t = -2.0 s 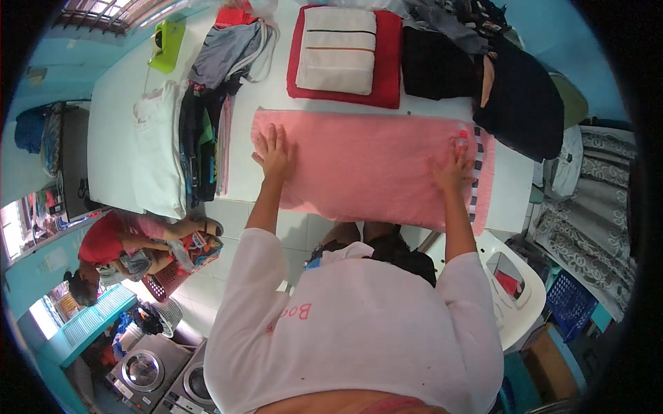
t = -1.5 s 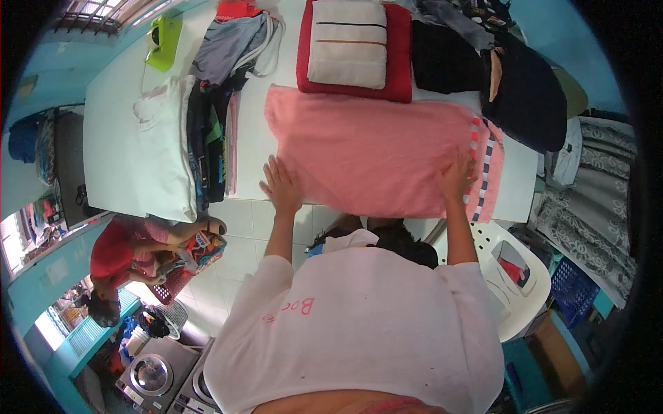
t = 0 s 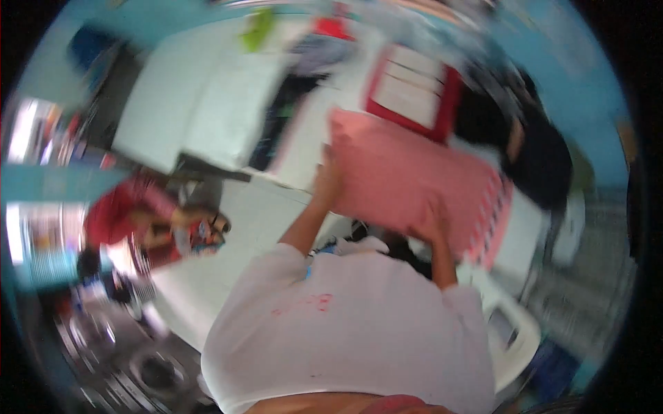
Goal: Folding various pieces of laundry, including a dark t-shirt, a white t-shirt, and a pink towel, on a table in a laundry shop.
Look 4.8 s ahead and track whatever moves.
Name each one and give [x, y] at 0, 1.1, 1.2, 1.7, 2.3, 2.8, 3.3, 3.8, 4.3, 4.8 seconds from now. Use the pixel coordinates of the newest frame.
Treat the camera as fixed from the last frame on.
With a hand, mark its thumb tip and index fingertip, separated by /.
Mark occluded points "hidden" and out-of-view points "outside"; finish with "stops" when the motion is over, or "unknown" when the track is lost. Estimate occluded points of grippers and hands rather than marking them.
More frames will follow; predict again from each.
pink towel with checkered stripes: [414, 181] [441, 196] [445, 198] [452, 197] [457, 196] [463, 192] [432, 187] [422, 185] [424, 184] [419, 190]
left hand: [336, 172]/[331, 152] [405, 170]/[417, 162] [408, 166]/[415, 157] [448, 153]/[446, 149] [488, 198]/[493, 197] [484, 202]/[492, 198] [409, 164]/[412, 156] [391, 160]/[396, 145] [390, 167]/[395, 148] [370, 222]/[383, 217]
right hand: [410, 221]/[428, 197] [413, 224]/[418, 205] [413, 227]/[419, 207] [424, 237]/[430, 227] [478, 256]/[491, 261] [471, 250]/[483, 248] [402, 231]/[406, 227] [383, 233]/[384, 227] [404, 233]/[412, 219] [435, 254]/[431, 238]

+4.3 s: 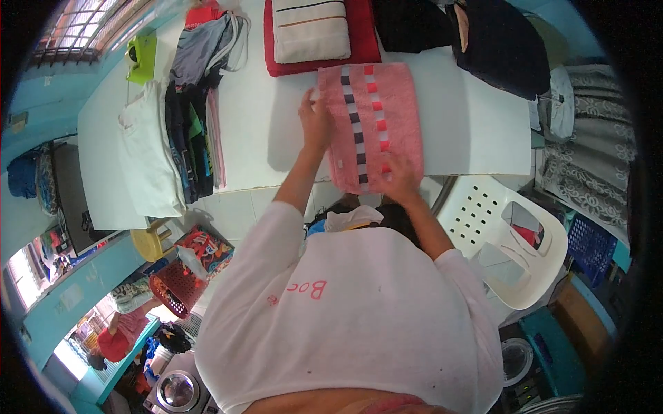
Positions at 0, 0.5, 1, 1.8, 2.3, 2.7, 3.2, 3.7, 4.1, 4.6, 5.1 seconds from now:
pink towel with checkered stripes: [371, 126] [372, 133] [372, 120] [390, 115] [372, 68] [301, 21] [311, 19] [302, 10] stops
left hand: [332, 118]/[327, 97] [338, 183]/[349, 173] [339, 113]/[340, 112] [366, 146]/[365, 130] [369, 135]/[367, 120] [309, 48]/[297, 52] [311, 51]/[298, 48] [484, 401]/[522, 371] [508, 406]/[508, 404] [389, 400]/[386, 407] [388, 406]/[388, 403]
right hand: [377, 181]/[379, 164] [422, 185]/[411, 171] [412, 113]/[413, 116] [416, 102]/[416, 95] [389, 45]/[365, 40] [323, 7]/outside [338, 17]/[343, 1] [387, 144]/[374, 130] [362, 156]/[349, 142] [351, 340]/[329, 341] [325, 331]/[332, 322]

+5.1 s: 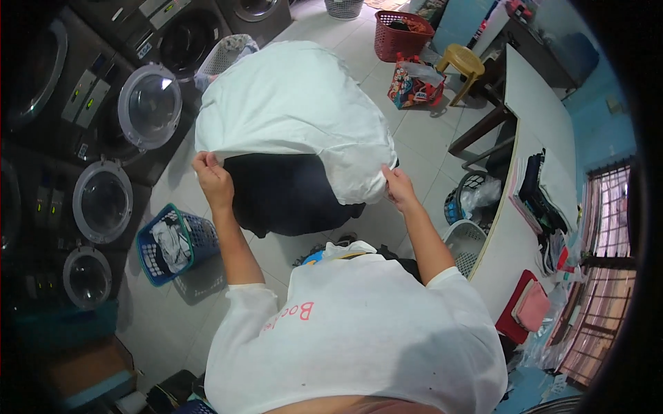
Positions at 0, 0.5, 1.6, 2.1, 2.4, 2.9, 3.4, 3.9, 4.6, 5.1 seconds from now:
white t-shirt: [295, 109] [290, 146] [333, 151] [456, 153] [495, 206] [439, 229] [515, 244] [526, 292] [540, 306] [424, 132]
left hand: [211, 152]/[209, 153] [209, 151]/[200, 153] [439, 257]/[445, 242] [505, 235]/[500, 229] [497, 332]/[497, 327] [457, 167]/[456, 163] [460, 92]/[451, 88] [477, 256]/[473, 241] [455, 177]/[449, 177] [484, 75]/[491, 76]
right hand: [385, 167]/[384, 179] [347, 232]/[350, 231] [407, 127]/[394, 123] [496, 188]/[492, 168] [503, 206]/[503, 185] [447, 174]/[448, 159] [538, 400]/[550, 375] [528, 294]/[563, 279] unknown

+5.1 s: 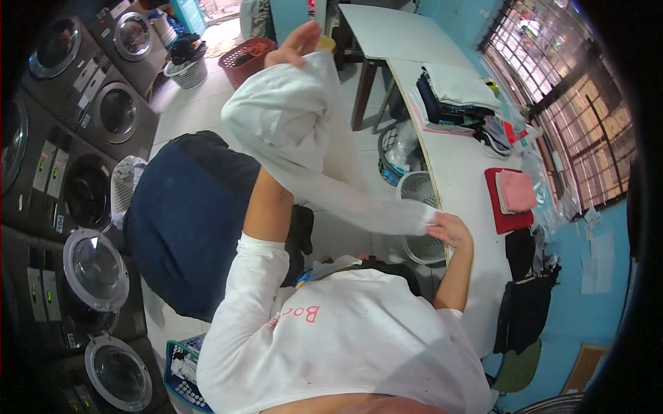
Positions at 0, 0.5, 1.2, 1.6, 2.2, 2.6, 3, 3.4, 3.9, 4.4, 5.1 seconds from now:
white t-shirt: [306, 145] [366, 218] [472, 224] [502, 242] [554, 255] [554, 227] [533, 209] [538, 214] [542, 188] [529, 227] [486, 231]
left hand: [296, 72]/[302, 67] [410, 268]/[443, 217] [380, 190]/[394, 193] [373, 192]/[385, 174] [506, 215]/[475, 212] [514, 153]/[525, 158] [539, 189]/[553, 152] [500, 218]/[526, 197] [475, 103]/[487, 95] [464, 141]/[456, 135] [434, 138]/[432, 139]
right hand: [436, 214]/[431, 218] [331, 182]/[325, 151] [536, 268]/[545, 236] [595, 278]/[591, 259] [596, 274]/[599, 252] [584, 274]/[588, 245] [580, 231]/[588, 233] [580, 185]/[587, 179] [611, 208]/[612, 204] [598, 259]/[596, 263] [522, 286]/[521, 290]

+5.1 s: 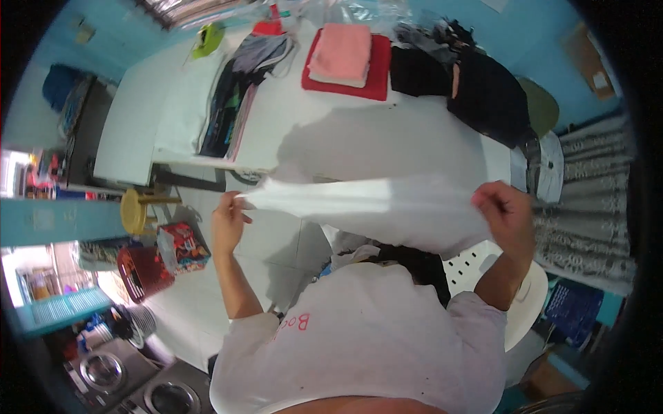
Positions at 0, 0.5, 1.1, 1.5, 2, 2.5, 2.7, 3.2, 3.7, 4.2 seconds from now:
white t-shirt: [378, 207] [438, 93] [380, 150] [377, 143] [366, 139] [359, 143] [363, 139] [359, 125] [359, 139] [364, 145]
left hand: [239, 199]/[241, 197] outside [409, 115]/[412, 102] [289, 152]/[281, 147] [268, 83]/[263, 78] [282, 113]/[268, 118] [277, 130]/[267, 131] [283, 77]/[267, 71] [270, 147]/[276, 126] [259, 157]/[264, 151]
right hand: [477, 208]/[480, 207] [533, 174]/[518, 172] [472, 190]/[474, 195] [474, 191]/[478, 198] [473, 193]/[479, 198] [418, 156]/[425, 140] [409, 157]/[419, 139] [419, 132]/[429, 120] [449, 219]/[452, 225] [416, 223]/[419, 229]

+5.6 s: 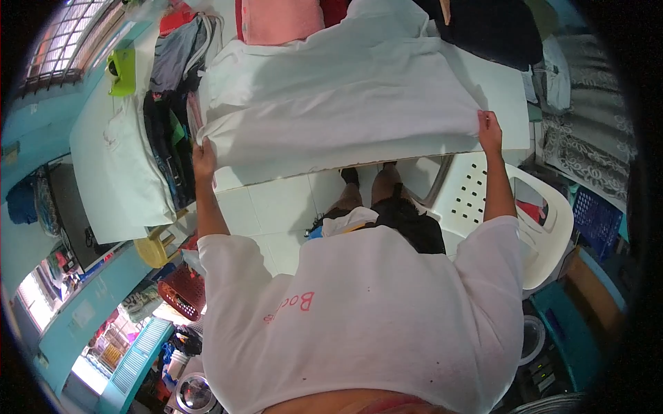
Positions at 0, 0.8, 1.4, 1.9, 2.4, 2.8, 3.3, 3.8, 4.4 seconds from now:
white t-shirt: [342, 103] [342, 106] [351, 99] [359, 108] [360, 103] [338, 104] [337, 103] [339, 103] [339, 124]
left hand: [205, 139]/[207, 136] [282, 153]/[262, 134] [294, 120]/[281, 106] [372, 83]/[362, 69] [383, 90]/[371, 87] [390, 156]/[394, 150] [294, 96]/[297, 86] [230, 84]/[230, 73] [239, 166]/[239, 155]
right hand: [479, 112]/[481, 115] [404, 141]/[412, 115] [438, 128]/[458, 109] [430, 60]/[434, 52] [449, 69]/[449, 62] [463, 138]/[456, 132] [429, 92]/[439, 71] [404, 32]/[409, 24] [447, 107]/[441, 86]

